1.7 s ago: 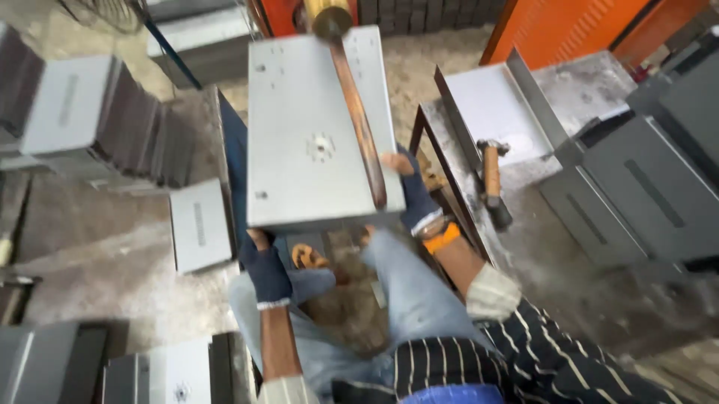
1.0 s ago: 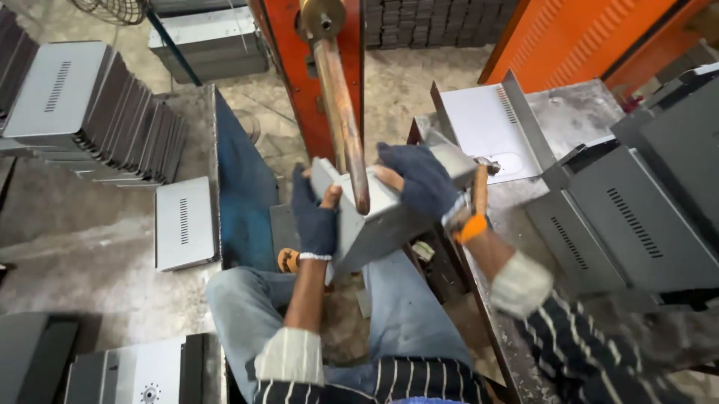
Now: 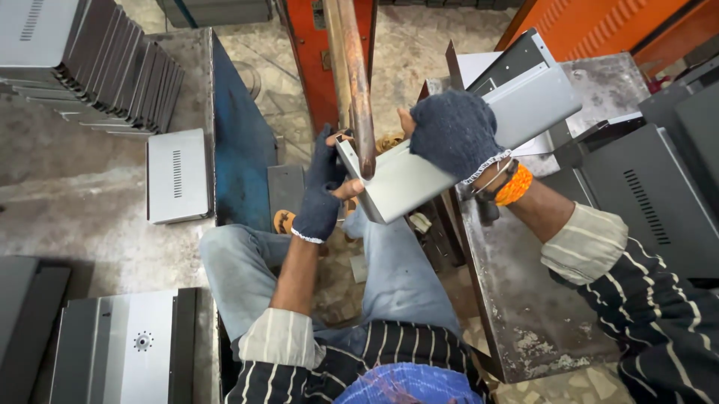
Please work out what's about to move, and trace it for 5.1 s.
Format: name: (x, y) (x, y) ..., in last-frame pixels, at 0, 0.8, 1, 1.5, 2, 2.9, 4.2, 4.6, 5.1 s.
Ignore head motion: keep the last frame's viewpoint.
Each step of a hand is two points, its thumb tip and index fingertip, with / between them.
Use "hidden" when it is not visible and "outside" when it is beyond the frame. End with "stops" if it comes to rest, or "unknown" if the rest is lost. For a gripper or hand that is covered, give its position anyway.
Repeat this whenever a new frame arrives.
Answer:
gray sheet-metal enclosure with vented end: (466, 140) (451, 128) (446, 123) (440, 171) (390, 255) (253, 144) (259, 141) (265, 133) (274, 137)
left hand: (364, 185)/(345, 137) (352, 166)/(331, 127) (350, 167)/(330, 126) (284, 195)/(282, 181) (290, 214)/(296, 231) (311, 113)/(292, 132) (317, 106)/(301, 117) (326, 102)/(309, 108) (329, 111)/(314, 115)
right hand: (400, 118)/(425, 138) (389, 106)/(410, 119) (388, 109)/(405, 116) (390, 148)/(411, 166) (486, 197)/(459, 175) (364, 186)/(379, 135) (382, 164)/(389, 124) (415, 119)/(389, 122) (423, 132)/(392, 126)

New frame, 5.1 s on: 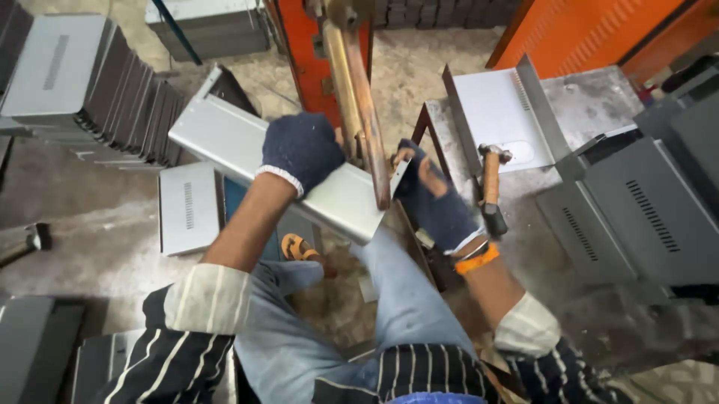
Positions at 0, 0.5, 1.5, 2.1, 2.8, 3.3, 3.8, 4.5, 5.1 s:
gray sheet-metal enclosure with vented end: (286, 166) (297, 245) outside outside outside hidden hidden hidden hidden
flat metal file with black handle: (485, 203) (485, 203) (485, 203) (485, 203) (483, 191) (449, 180) (410, 229) (395, 245) (400, 264)
left hand: (337, 139)/(322, 143) (345, 192)/(328, 208) outside (575, 295)/(568, 276) (461, 265)/(460, 267) (341, 158)/(338, 144) (358, 130)/(360, 117) (354, 146)/(367, 137) (353, 161)/(365, 154)
right hand: (427, 153)/(397, 149) (416, 253)/(411, 188) (560, 198)/(532, 184) (544, 207)/(538, 179) (481, 212)/(501, 195) (484, 253)/(458, 242) (419, 266)/(393, 266) (406, 284)/(382, 287) (400, 266)/(380, 274)

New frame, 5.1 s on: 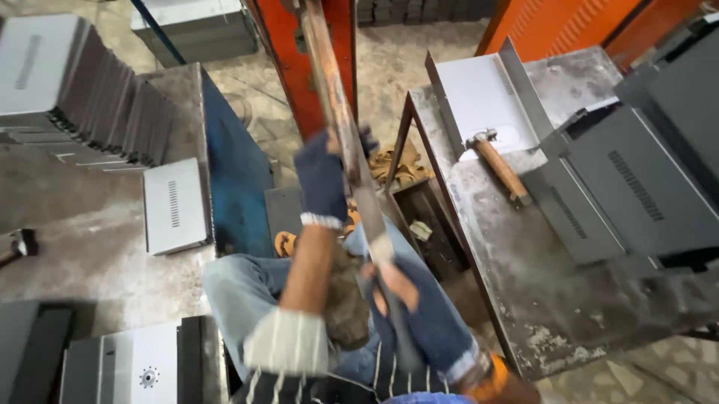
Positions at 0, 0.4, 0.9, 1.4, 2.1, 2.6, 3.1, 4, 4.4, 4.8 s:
gray sheet-metal enclosure body with circular hole pattern: (135, 365) (135, 365) (135, 365) (118, 400) outside (484, 142) (359, 140) (372, 115) (367, 118) (384, 145)
small gray vented end panel: (175, 205) (175, 205) (175, 205) (175, 205) (175, 205) (175, 205) (175, 205) (163, 155) (207, 221) (258, 229)
flat metal file with black handle: (373, 224) (454, 157) (470, 155) (456, 189) stops
left hand: (335, 136)/(348, 131) (329, 164)/(324, 151) (270, 234)/(263, 222) (165, 352)/(156, 372) (205, 253)/(129, 223) (437, 207)/(436, 207) (339, 213)/(351, 218) (146, 170)/(139, 169) (190, 233)/(216, 218) (284, 231)/(304, 217)
right hand: (381, 236)/(362, 246) (451, 203)/(444, 205) (467, 188)/(470, 169) (299, 273)/(286, 252) (213, 274)/(231, 182) (458, 213)/(433, 211) (382, 227)/(378, 212) (384, 242)/(383, 211) (379, 240)/(377, 211) (388, 250)/(383, 222)

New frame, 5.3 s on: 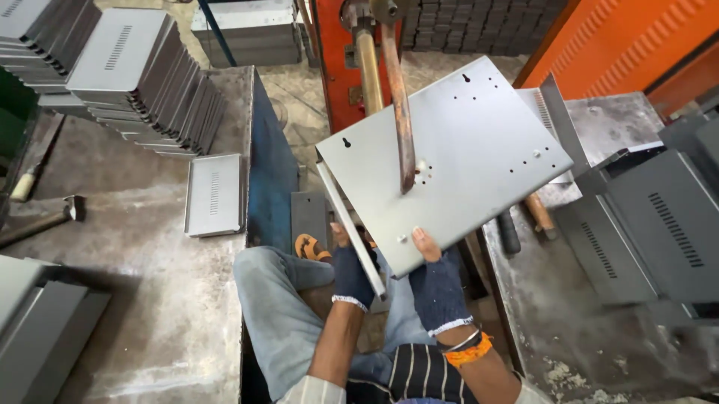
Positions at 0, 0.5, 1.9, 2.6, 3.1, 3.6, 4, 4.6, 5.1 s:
gray sheet-metal enclosure body with circular hole pattern: (440, 163) (438, 164) (453, 106) (444, 142) (450, 123) (447, 118) (451, 116) (444, 117) (435, 119)
small gray vented end panel: (351, 228) (352, 214) (375, 146) (426, 222) (445, 205) (441, 201) (448, 203) (463, 199) (439, 205)
left hand: (332, 227)/(361, 237) (336, 203)/(362, 196) (404, 212)/(362, 149) (351, 192)/(354, 161) (369, 185)/(380, 177) (369, 188)/(376, 180) (374, 194)/(380, 182) (387, 214)/(385, 189) (363, 204)/(359, 181)
right hand: (420, 258)/(412, 235) (416, 264)/(410, 234) (415, 195)/(421, 174) (495, 196)/(479, 182) (512, 175)/(501, 154) (510, 168)/(490, 161) (517, 159)/(493, 158) (518, 141)/(491, 141) (503, 156)/(485, 154)

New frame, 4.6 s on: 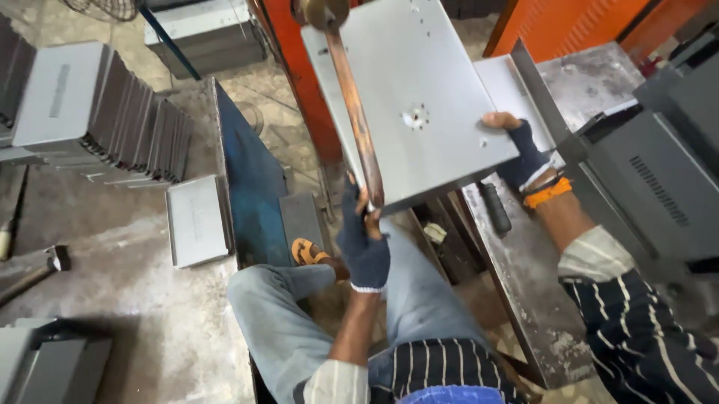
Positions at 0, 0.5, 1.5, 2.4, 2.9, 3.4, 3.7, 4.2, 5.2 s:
gray sheet-metal enclosure body with circular hole pattern: (410, 103) (402, 107) (338, 120) (407, 199) (460, 141) (467, 141) stops
small gray vented end panel: (438, 191) (415, 200) (336, 218) (353, 193) (366, 195) (372, 202) (371, 200) stops
left hand: (367, 213)/(361, 188) (342, 207)/(335, 183) (267, 221)/(283, 227) (359, 168)/(319, 137) (377, 200)/(352, 153) stops
right hand: (489, 116)/(463, 119) (476, 134)/(458, 134) (409, 156)/(396, 151) (397, 157)/(401, 159) (394, 135)/(418, 148) (398, 139)/(420, 152) (398, 140)/(420, 149) (402, 147)/(419, 151) (400, 139)/(423, 147)

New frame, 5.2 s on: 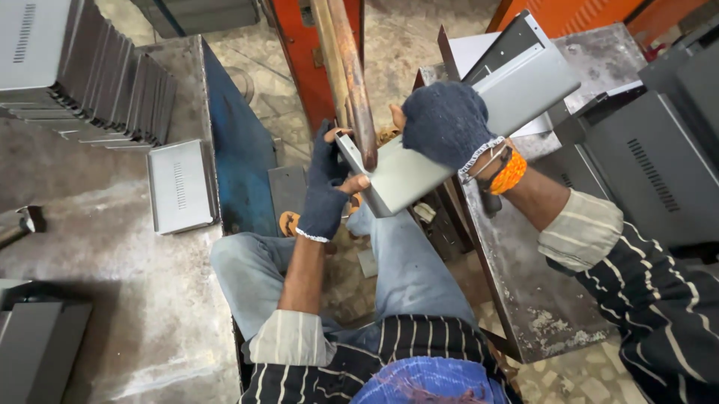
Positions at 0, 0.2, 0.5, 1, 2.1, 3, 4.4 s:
gray sheet-metal enclosure body with circular hole pattern: (466, 126) (462, 127) (451, 130) (409, 145) (407, 154) (403, 142) (446, 177)
small gray vented end panel: (362, 177) (355, 180) (359, 193) (368, 226) (377, 241) (376, 232) (354, 192)
ball-peen hammer with wooden handle: (523, 153) (523, 153) (523, 153) (508, 149) (480, 231) (475, 261) hidden
left hand: (370, 182)/(347, 136) (365, 187)/(341, 140) (372, 204)/(338, 158) (379, 208)/(340, 185) (386, 209)/(353, 207) (365, 199)/(349, 195) (331, 157)/(335, 132)
right hand: (395, 118)/(419, 128) (387, 119)/(407, 130) (395, 104)/(403, 107) (503, 165)/(525, 158) (474, 220)/(466, 209) (462, 253)/(471, 214) (411, 138)/(424, 161)

